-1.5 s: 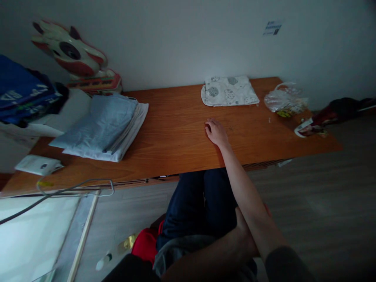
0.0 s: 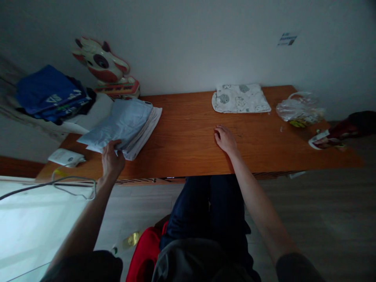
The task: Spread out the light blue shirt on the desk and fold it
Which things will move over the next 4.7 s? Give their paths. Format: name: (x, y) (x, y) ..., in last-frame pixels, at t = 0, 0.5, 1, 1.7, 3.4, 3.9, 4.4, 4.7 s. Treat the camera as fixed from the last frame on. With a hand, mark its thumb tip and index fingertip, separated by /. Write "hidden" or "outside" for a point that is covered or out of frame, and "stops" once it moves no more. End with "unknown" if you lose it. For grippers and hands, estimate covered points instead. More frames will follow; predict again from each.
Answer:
light blue shirt: (120, 125) (130, 110) (201, 150) (204, 145) (210, 166) (213, 175) (210, 184) (212, 186)
left hand: (122, 153)/(122, 141) (136, 120)/(137, 114) (186, 145)/(184, 138) (181, 139)/(180, 133) (210, 197)/(212, 180) (210, 192)/(205, 184) (172, 190)/(168, 184) (195, 186)/(198, 173)

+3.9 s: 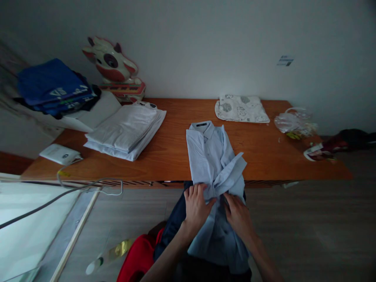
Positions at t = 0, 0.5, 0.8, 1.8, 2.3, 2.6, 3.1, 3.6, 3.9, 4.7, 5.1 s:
light blue shirt: (216, 180) (214, 190) (216, 191) (214, 182) (215, 181) (215, 182) (215, 185) (214, 184) (216, 184) (220, 187) (215, 193)
left hand: (212, 198)/(208, 190) (174, 194)/(171, 187) (198, 191)/(201, 178) (159, 142)/(160, 143) (114, 131)/(129, 139) (105, 121)/(125, 128) (148, 105)/(147, 103) (170, 123)/(158, 107) (193, 180)/(199, 162) (175, 202)/(176, 204) (172, 203)/(171, 197)
right hand: (226, 204)/(221, 193) (249, 208)/(250, 194) (250, 193)/(247, 186) (260, 196)/(259, 184) (256, 157)/(256, 150) (270, 159)/(268, 152) (255, 170)/(250, 169) (248, 185)/(260, 188) (287, 155)/(287, 169) (264, 217)/(260, 214) (262, 209)/(258, 207)

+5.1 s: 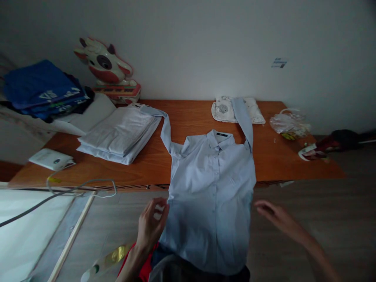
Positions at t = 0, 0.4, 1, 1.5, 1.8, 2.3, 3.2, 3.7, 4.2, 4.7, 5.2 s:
left hand: (169, 207)/(168, 201) (193, 147)/(195, 138) (203, 149)/(202, 138) (205, 155)/(202, 139) (206, 159)/(203, 146) (204, 153)/(201, 140) (205, 154)/(200, 140) (205, 153)/(199, 139) (203, 152)/(197, 137) (199, 147)/(196, 136) (199, 148)/(198, 137)
right hand: (259, 211)/(255, 209) (236, 153)/(235, 142) (226, 154)/(227, 153) (223, 152)/(224, 141) (224, 158)/(225, 144) (220, 161)/(220, 148) (219, 158)/(221, 147) unknown

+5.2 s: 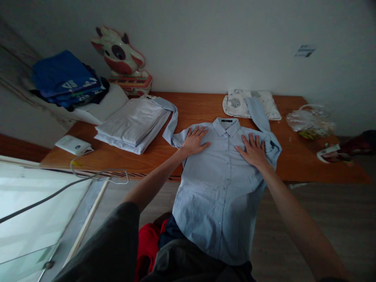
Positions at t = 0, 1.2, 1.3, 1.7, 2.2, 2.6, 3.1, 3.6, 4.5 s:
left hand: (209, 142)/(208, 131) (193, 200)/(192, 198) (195, 196)/(195, 194) (194, 191)/(192, 187) (179, 125)/(173, 120) (180, 95)/(181, 96) (209, 147)/(221, 144) (195, 150)/(197, 144) (182, 199)/(185, 202)
right hand: (238, 148)/(244, 136) (243, 149)/(247, 137) (243, 149)/(248, 137) (243, 149)/(248, 137) (243, 149)/(248, 137) (243, 148)/(248, 136) (268, 185)/(268, 171) (248, 208)/(243, 205) (253, 221)/(255, 224)

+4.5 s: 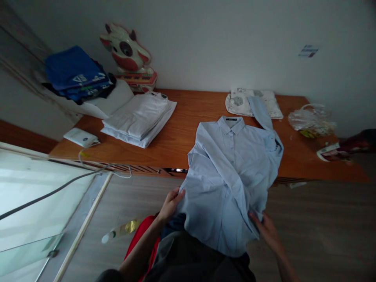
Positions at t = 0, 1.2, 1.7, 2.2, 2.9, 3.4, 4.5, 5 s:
left hand: (185, 191)/(187, 194) (192, 154)/(195, 150) (187, 153)/(196, 152) (187, 152)/(194, 154) (187, 152)/(192, 154) (186, 153)/(192, 152) (184, 195)/(182, 203) unknown
right hand: (253, 214)/(255, 217) (279, 204)/(274, 201) (268, 226)/(259, 218) (251, 199)/(249, 200) (205, 126)/(205, 128) (205, 125)/(205, 126) stops

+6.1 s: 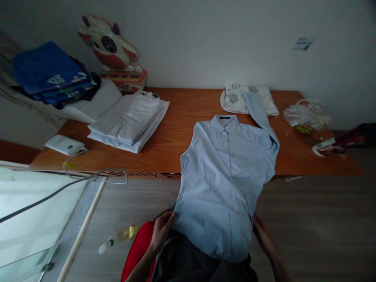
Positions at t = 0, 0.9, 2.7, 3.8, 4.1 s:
left hand: (174, 214)/(177, 213) (205, 142)/(203, 133) (204, 142)/(200, 129) (210, 134)/(202, 135) (201, 129)/(200, 134)
right hand: (253, 217)/(252, 213) (257, 221)/(258, 220) (261, 227)/(257, 225) (167, 259)/(170, 254) (174, 263)/(176, 260)

